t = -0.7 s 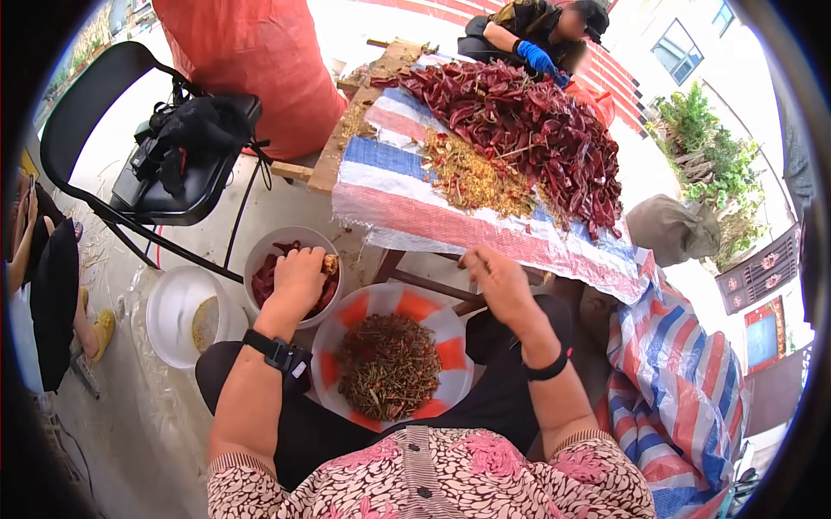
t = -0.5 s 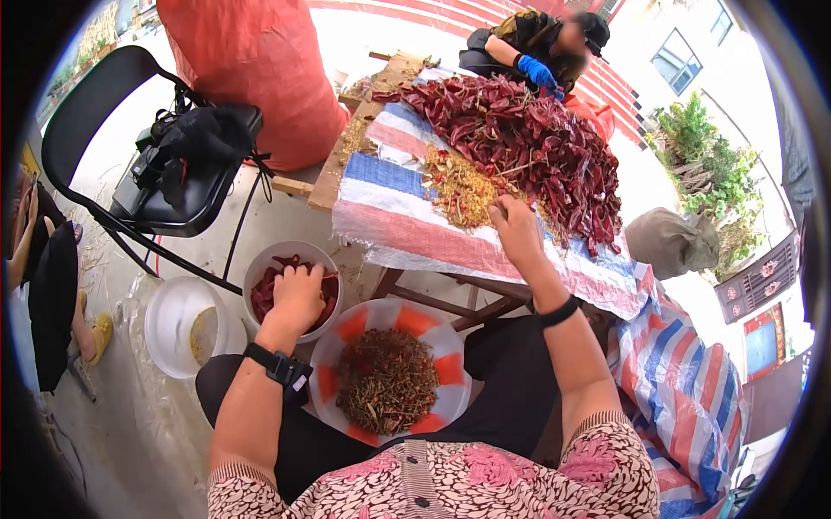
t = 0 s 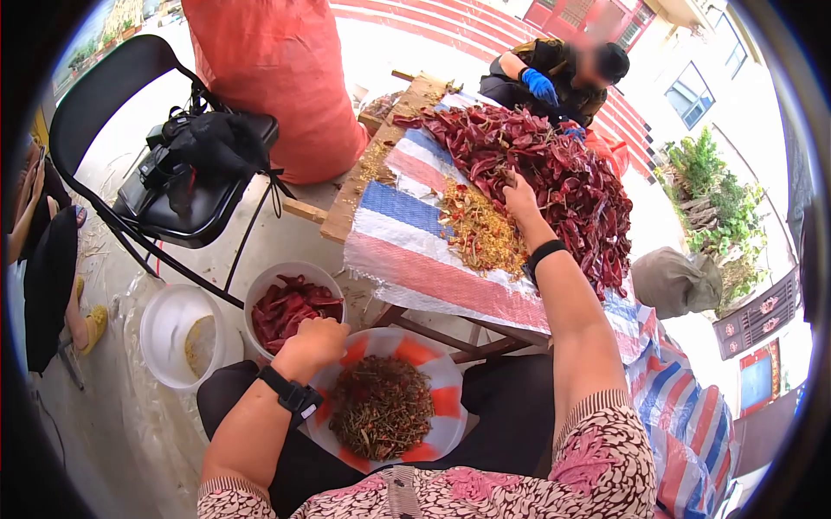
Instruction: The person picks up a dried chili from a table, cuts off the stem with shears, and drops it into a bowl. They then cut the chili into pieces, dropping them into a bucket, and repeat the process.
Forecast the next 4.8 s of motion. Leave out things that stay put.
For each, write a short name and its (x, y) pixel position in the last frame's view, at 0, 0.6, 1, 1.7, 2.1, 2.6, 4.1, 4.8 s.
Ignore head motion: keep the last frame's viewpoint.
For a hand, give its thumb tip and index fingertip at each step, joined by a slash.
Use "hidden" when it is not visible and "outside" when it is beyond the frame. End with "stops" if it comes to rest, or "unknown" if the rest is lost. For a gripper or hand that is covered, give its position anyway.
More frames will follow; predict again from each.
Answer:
small metal shears: hidden (499, 303) (461, 361) (449, 390) (437, 370) (439, 368) (430, 380) (437, 401)
dried red chili: (510, 178) (440, 284) (401, 340) (379, 325) (397, 351) (398, 358) (405, 367) (409, 394)
left hand: (338, 348)/(338, 337) (398, 327)/(391, 282) (401, 344)/(417, 336) (368, 312)/(387, 319) (386, 339)/(395, 332) (397, 363)/(409, 349) (404, 369)/(403, 373) (406, 387)/(409, 389)
right hand: (503, 186)/(509, 171) (483, 286)/(473, 283) (449, 345)/(440, 340) (420, 389)/(428, 369) (410, 363)/(414, 348) (414, 370)/(425, 351) (417, 389)/(425, 372) (437, 396)/(424, 402)

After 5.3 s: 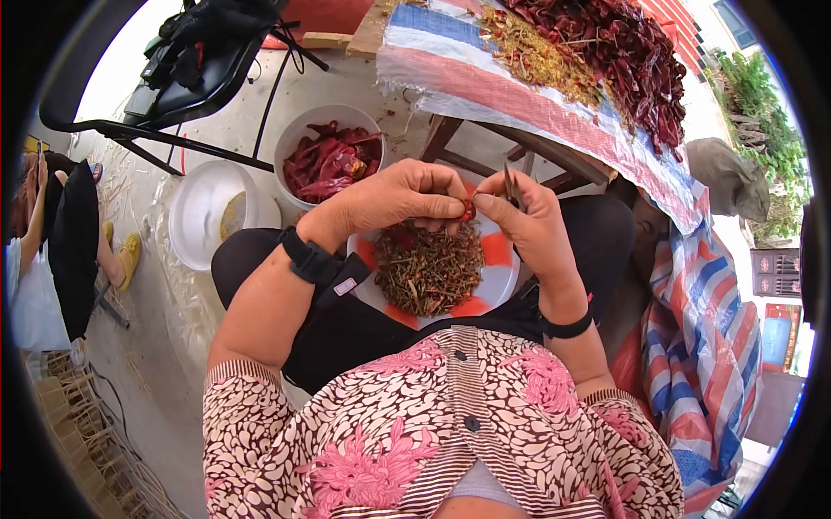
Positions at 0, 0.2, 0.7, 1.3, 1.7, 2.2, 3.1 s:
small metal shears: (513, 192) (511, 191) (479, 224) (546, 184) (581, 163) (616, 143) (493, 160)
dried red chili: (466, 208) (464, 210) (374, 156) hidden hidden hidden hidden
dried red chili: hidden hidden hidden hidden hidden (616, 90) (439, 160)
left hand: (465, 206)/(464, 210) (465, 206)/(468, 212) (374, 163)/(372, 155) (369, 184)/(368, 169) (387, 187)/(387, 176) (450, 170)/(455, 159) (460, 150)/(454, 147)
right hand: (480, 199)/(479, 197) (489, 192)/(481, 196) (463, 237)/(466, 226) (597, 112)/(593, 107) (627, 81)/(623, 75) (630, 102)/(621, 90) (460, 149)/(462, 134)

